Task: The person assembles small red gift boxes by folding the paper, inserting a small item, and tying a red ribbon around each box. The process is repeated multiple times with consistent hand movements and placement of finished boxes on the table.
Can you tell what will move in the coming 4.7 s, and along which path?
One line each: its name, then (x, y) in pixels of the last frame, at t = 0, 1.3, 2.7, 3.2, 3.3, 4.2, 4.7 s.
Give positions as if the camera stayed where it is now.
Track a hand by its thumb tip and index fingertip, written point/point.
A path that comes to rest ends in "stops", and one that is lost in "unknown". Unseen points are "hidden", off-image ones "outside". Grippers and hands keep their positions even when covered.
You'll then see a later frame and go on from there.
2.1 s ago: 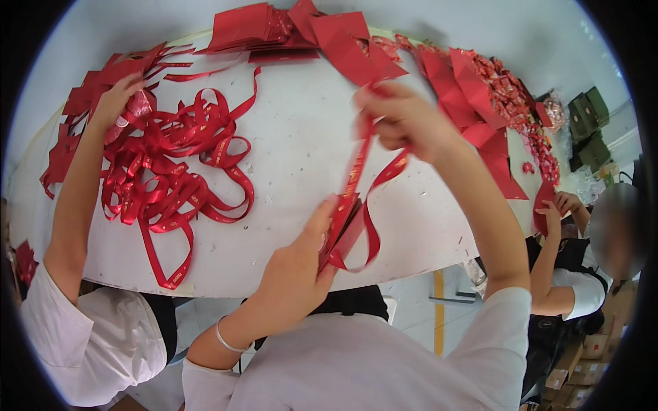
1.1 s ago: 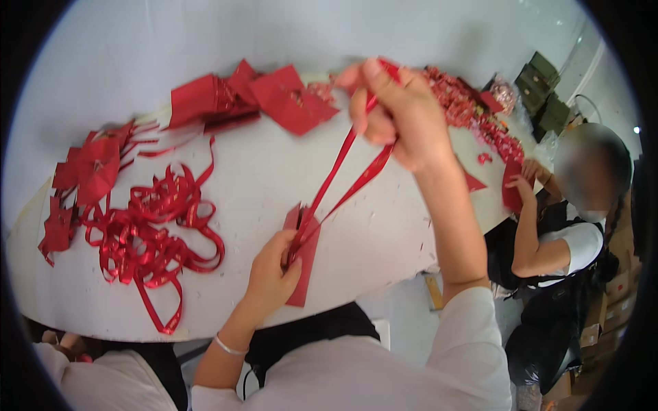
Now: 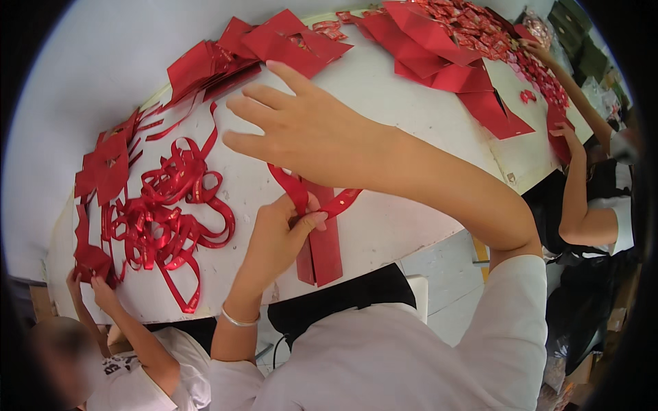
folded red paper gift box: (318, 230) (313, 225) (315, 220) (310, 223) (309, 224) (305, 225) (311, 227)
red ribbon with gold lettering: (308, 198) (312, 203) (320, 224) (304, 195) (303, 196) (309, 221) (334, 212)
left hand: (320, 216)/(313, 211) (319, 188)/(306, 210) (313, 228)/(308, 225) (301, 214)/(296, 209) (299, 213)/(292, 210) (288, 218)/(296, 215) (298, 225)/(301, 225)
right hand: (270, 148)/(264, 138) (329, 234)/(324, 220) (422, 299)/(406, 300) (309, 210)/(294, 205) (308, 210)/(294, 206) (339, 183)/(327, 192) (367, 151)/(350, 146)

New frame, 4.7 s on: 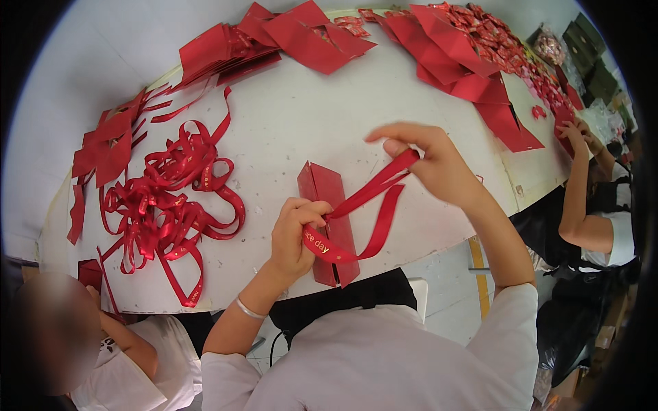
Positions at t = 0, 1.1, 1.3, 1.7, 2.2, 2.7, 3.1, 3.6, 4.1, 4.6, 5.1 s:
red ribbon with gold lettering: (355, 211) (335, 239) (334, 262) (296, 239) (319, 250) (319, 224) (328, 223) (334, 222) (338, 223) (315, 210) (345, 230)
left hand: (314, 221)/(319, 221) (317, 240)/(319, 239) (306, 259)/(316, 252) (227, 215)/(220, 209) (312, 268)/(323, 269) (310, 229)/(312, 223) (317, 222)/(314, 219) (334, 231)/(319, 210) (324, 231)/(328, 222) (330, 220)/(330, 204) (334, 236)/(331, 213)
right hand: (395, 152)/(379, 145) (339, 228)/(329, 210) (327, 231)/(317, 228) (331, 226)/(325, 227) (332, 228)/(323, 227) (330, 227)/(322, 225) (328, 241)/(322, 210) (331, 213)/(336, 213) (347, 218)/(354, 222) (326, 226)/(338, 224) (359, 228)/(346, 206)

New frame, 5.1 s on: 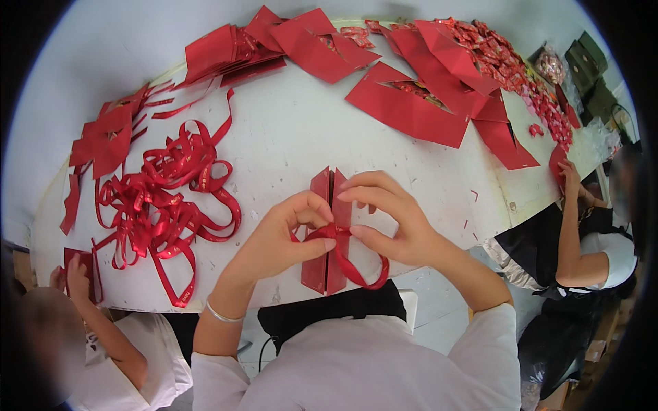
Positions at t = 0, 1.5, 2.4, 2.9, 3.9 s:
red ribbon with gold lettering: (341, 238) (332, 225) (331, 226) (335, 225) (331, 229)
left hand: (330, 243)/(328, 220) (320, 223)/(318, 211) (318, 226)/(325, 212) (320, 233)/(324, 221) (313, 230)/(310, 226)
right hand: (356, 237)/(344, 214) (337, 231)/(337, 220) (331, 229)/(338, 222) (333, 233)/(338, 224) (351, 230)/(349, 229)

